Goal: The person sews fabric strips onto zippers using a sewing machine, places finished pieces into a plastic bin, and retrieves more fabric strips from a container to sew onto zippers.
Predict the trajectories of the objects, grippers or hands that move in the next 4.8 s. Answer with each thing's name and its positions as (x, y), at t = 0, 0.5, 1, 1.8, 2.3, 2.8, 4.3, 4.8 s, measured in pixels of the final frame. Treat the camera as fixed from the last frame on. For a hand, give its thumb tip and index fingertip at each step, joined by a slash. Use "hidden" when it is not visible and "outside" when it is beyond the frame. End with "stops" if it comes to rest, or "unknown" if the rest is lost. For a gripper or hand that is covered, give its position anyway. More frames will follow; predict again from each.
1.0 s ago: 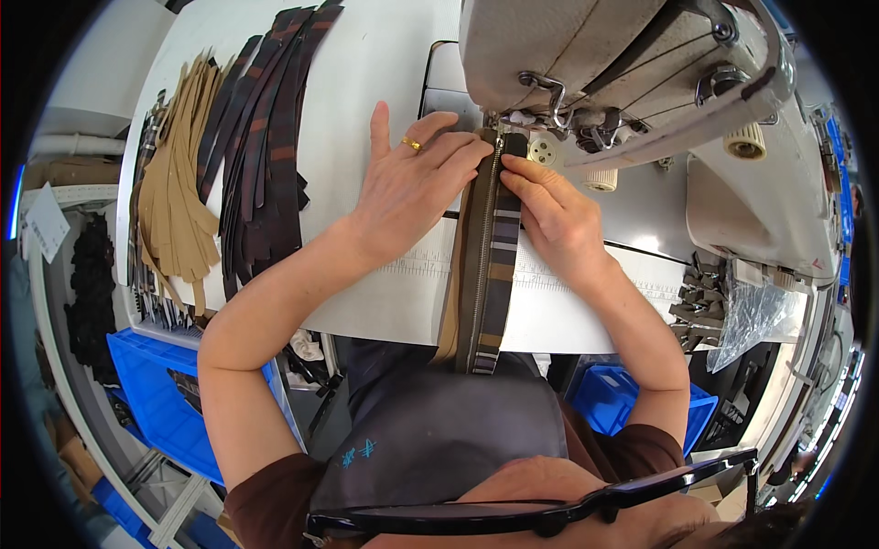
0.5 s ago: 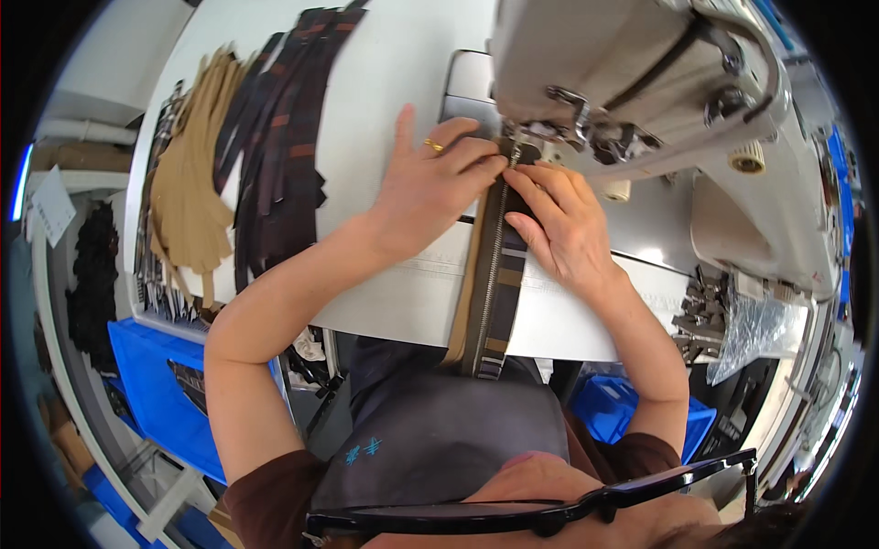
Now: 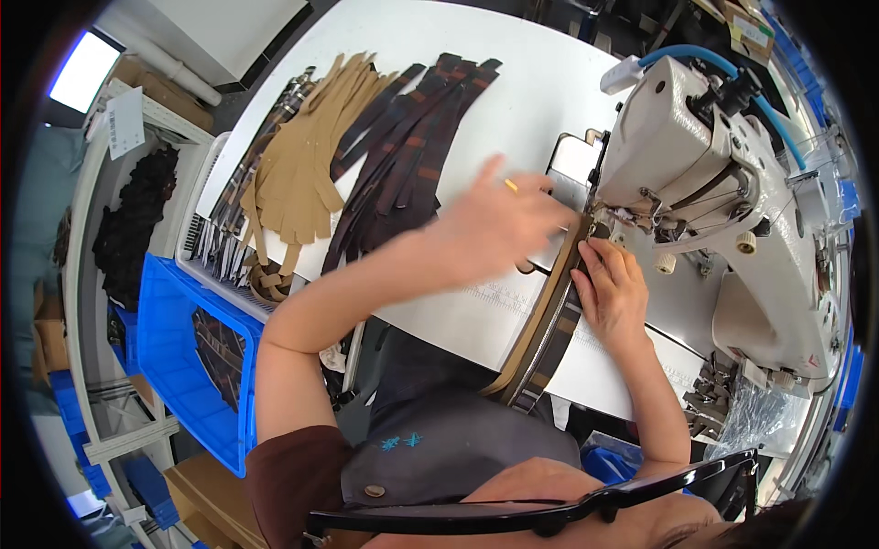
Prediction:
dark plaid fabric strip: (371, 113) (359, 102) (553, 303) (528, 301) (527, 299) (524, 299) (527, 310) (538, 311)
left hand: (532, 224)/(549, 201) (403, 46)/(397, 44) (492, 283)/(550, 274) (548, 242)/(573, 235) (549, 241)/(572, 233) (549, 240)/(571, 234) (547, 233)/(577, 230) (551, 243)/(582, 233)
right hand: (578, 273)/(586, 247) (576, 271)/(585, 243) (575, 269)/(586, 244) (569, 278)/(579, 250) (566, 278)/(579, 248) (566, 279)/(580, 250) (575, 270)/(587, 239) (580, 251)/(596, 223)

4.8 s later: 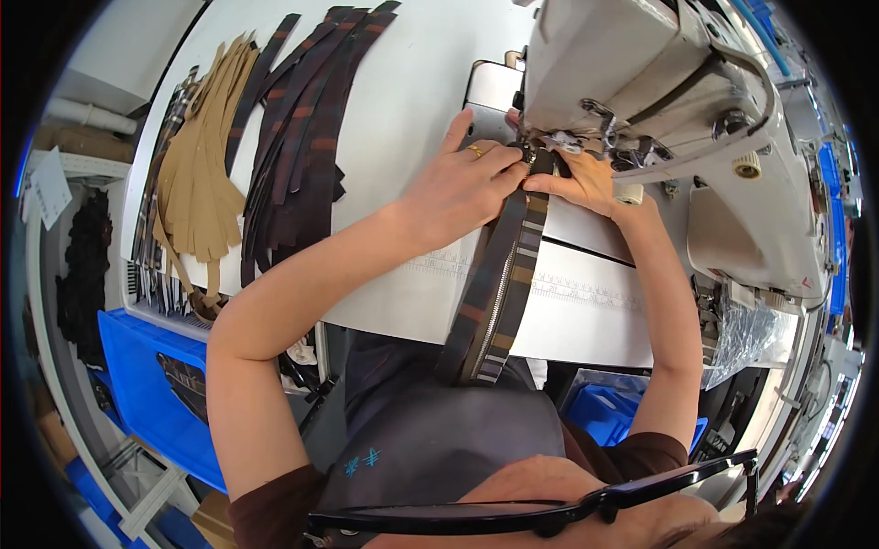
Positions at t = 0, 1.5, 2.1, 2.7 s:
dark plaid fabric strip: (486, 266) (485, 257) (484, 253) (461, 236)
left hand: (487, 186)/(521, 169) (481, 180)/(515, 159) (478, 179)/(508, 159) (493, 256)/(499, 249)
right hand: (523, 189)/(537, 154) (536, 187)/(539, 150) (561, 181)/(541, 144) (568, 253)/(569, 227)

